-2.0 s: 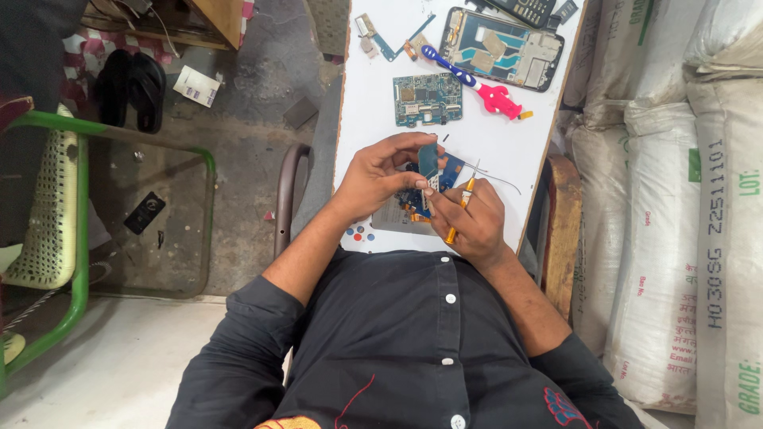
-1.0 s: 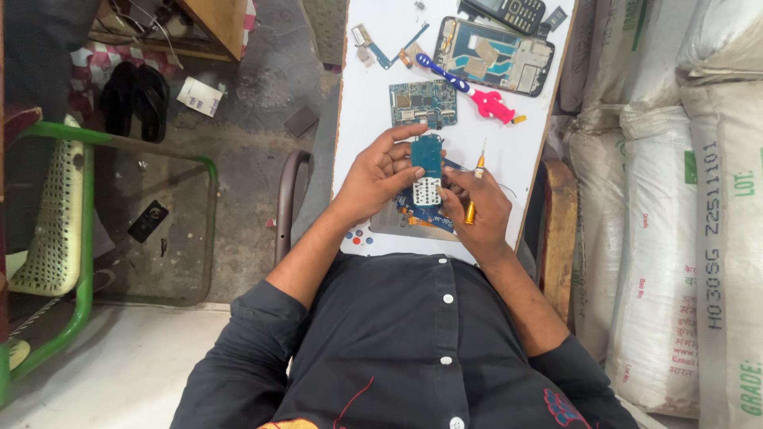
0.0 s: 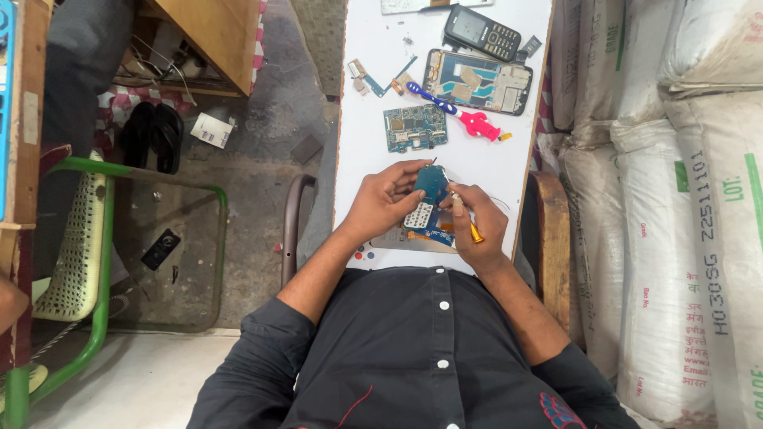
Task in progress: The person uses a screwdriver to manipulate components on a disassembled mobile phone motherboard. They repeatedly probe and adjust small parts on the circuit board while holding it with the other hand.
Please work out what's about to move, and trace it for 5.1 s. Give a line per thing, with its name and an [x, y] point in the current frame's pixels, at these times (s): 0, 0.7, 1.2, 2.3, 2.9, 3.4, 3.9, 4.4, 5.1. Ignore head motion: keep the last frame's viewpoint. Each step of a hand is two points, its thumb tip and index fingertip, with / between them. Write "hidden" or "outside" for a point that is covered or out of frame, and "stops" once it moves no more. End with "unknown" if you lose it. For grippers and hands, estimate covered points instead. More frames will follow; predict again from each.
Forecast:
teal keypad phone motherboard: [426, 198] [425, 202] [432, 200] [474, 244] [469, 176] [569, 236] [553, 238] [542, 206] [519, 214]
gold precision screwdriver: [464, 212] [468, 206] [463, 195] hidden hidden hidden hidden hidden hidden
left hand: [422, 196]/[428, 161] [422, 202]/[434, 169] [426, 208]/[432, 166] [406, 176]/[418, 162] stops
right hand: [456, 201]/[450, 186] [455, 198]/[455, 191] [452, 192]/[456, 177] [461, 214]/[455, 203] [516, 199]/[491, 191] [519, 213]/[497, 210] [517, 207]/[500, 206] [495, 209]/[479, 206] [484, 191]/[472, 195]

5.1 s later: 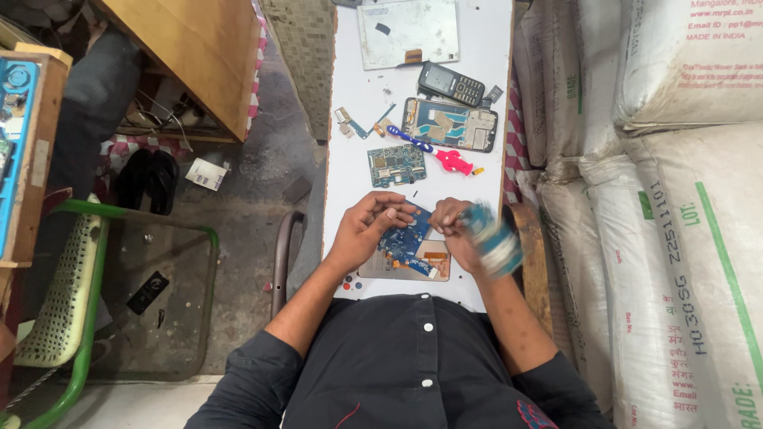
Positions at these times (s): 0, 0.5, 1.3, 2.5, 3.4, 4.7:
teal keypad phone motherboard: [491, 240] [433, 242] [497, 224] [416, 189] [401, 218] [403, 209]
gold precision screwdriver: hidden hidden hidden [427, 217] [439, 215] [442, 224]
left hand: [393, 212]/[402, 200] [393, 210]/[402, 200] [392, 211]/[403, 201] [405, 235]/[397, 185] [399, 237]/[395, 201] [407, 224]/[396, 193]
right hand: [458, 220]/[447, 224] [464, 227]/[448, 229] [459, 220]/[447, 227] [433, 220]/[427, 223] [442, 222]/[431, 213] [436, 233]/[431, 210]

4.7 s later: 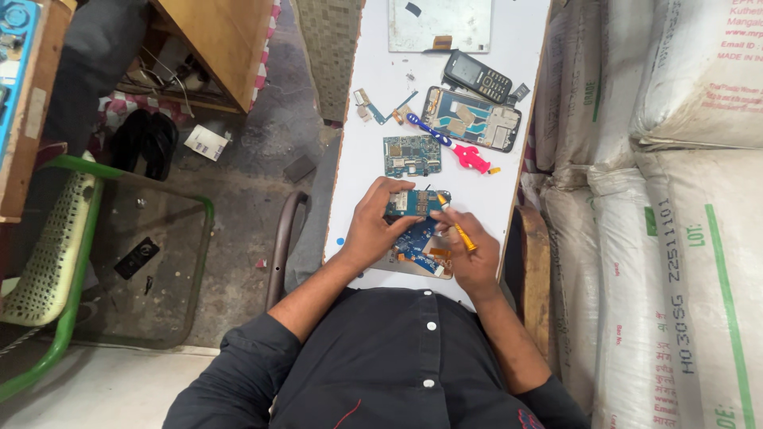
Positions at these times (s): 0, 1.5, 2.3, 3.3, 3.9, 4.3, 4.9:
gold precision screwdriver: [457, 223] [475, 212] [477, 213] [477, 212] [489, 210] [477, 220] [471, 222]
left hand: [420, 219]/[412, 186] [422, 228]/[421, 194] [424, 231]/[425, 195] [424, 233]/[425, 199] [422, 230]/[424, 196] [422, 225]/[421, 189] [422, 225]/[420, 189]
right hand: [450, 232]/[446, 208] [495, 212]/[470, 207] [500, 212]/[472, 208] [504, 211]/[474, 208] [517, 210]/[488, 206] [500, 222]/[476, 217] [490, 220]/[467, 220]

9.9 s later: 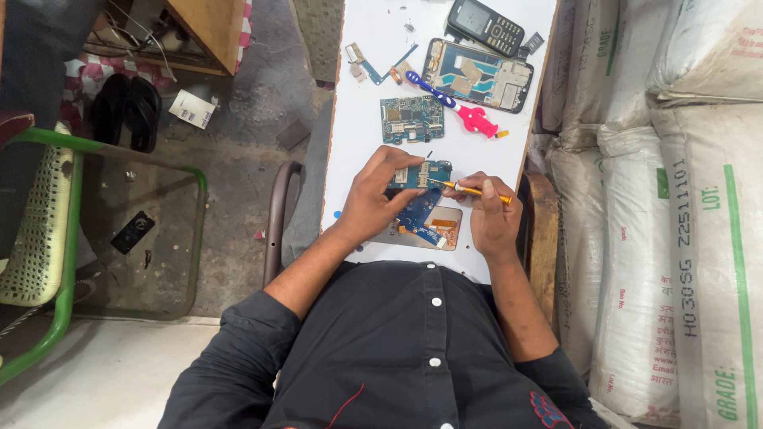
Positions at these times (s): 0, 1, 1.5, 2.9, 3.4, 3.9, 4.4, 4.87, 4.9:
teal keypad phone motherboard: [421, 175] [424, 179] [423, 180] [424, 180] [411, 156] [410, 157] [410, 155] [414, 151] [415, 151]
gold precision screwdriver: [473, 191] [478, 189] [479, 188] [489, 177] [477, 186] [432, 200] [433, 197] [430, 190] [431, 191]
left hand: [423, 192]/[421, 160] [424, 199]/[421, 158] [424, 200]/[423, 160] [416, 181]/[422, 155] [408, 165]/[399, 150] [403, 177]/[408, 135] [403, 177]/[403, 129] [410, 181]/[409, 130] [410, 180]/[408, 130]
right hand: [489, 185]/[463, 186] [503, 184]/[471, 184] [505, 183]/[472, 184] [502, 189]/[483, 166] [474, 197]/[472, 167] [431, 210]/[427, 183] [429, 205]/[427, 177] [436, 206]/[426, 176] [437, 206]/[425, 176]

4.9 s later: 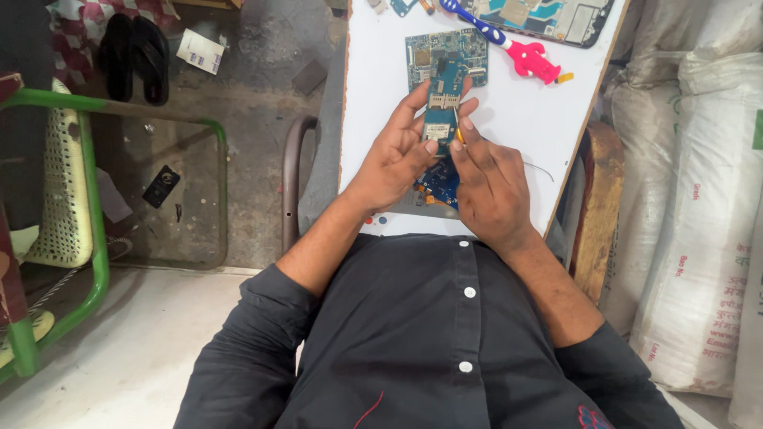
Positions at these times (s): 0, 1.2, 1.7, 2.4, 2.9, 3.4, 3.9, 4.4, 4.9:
left hand: [436, 144]/[436, 77] [447, 148]/[453, 93] [445, 136]/[454, 107] [448, 133]/[472, 110] [451, 135]/[474, 112] [451, 134]/[472, 111] [449, 131]/[469, 111] [434, 123]/[449, 98] [437, 126]/[453, 107]
right hand: [470, 172]/[455, 138] [470, 164]/[456, 144] [464, 168]/[454, 145] [465, 160]/[469, 133] [467, 159]/[470, 134] [468, 160]/[469, 139] [471, 160]/[477, 138] [468, 165]/[463, 144] [467, 162]/[466, 145]

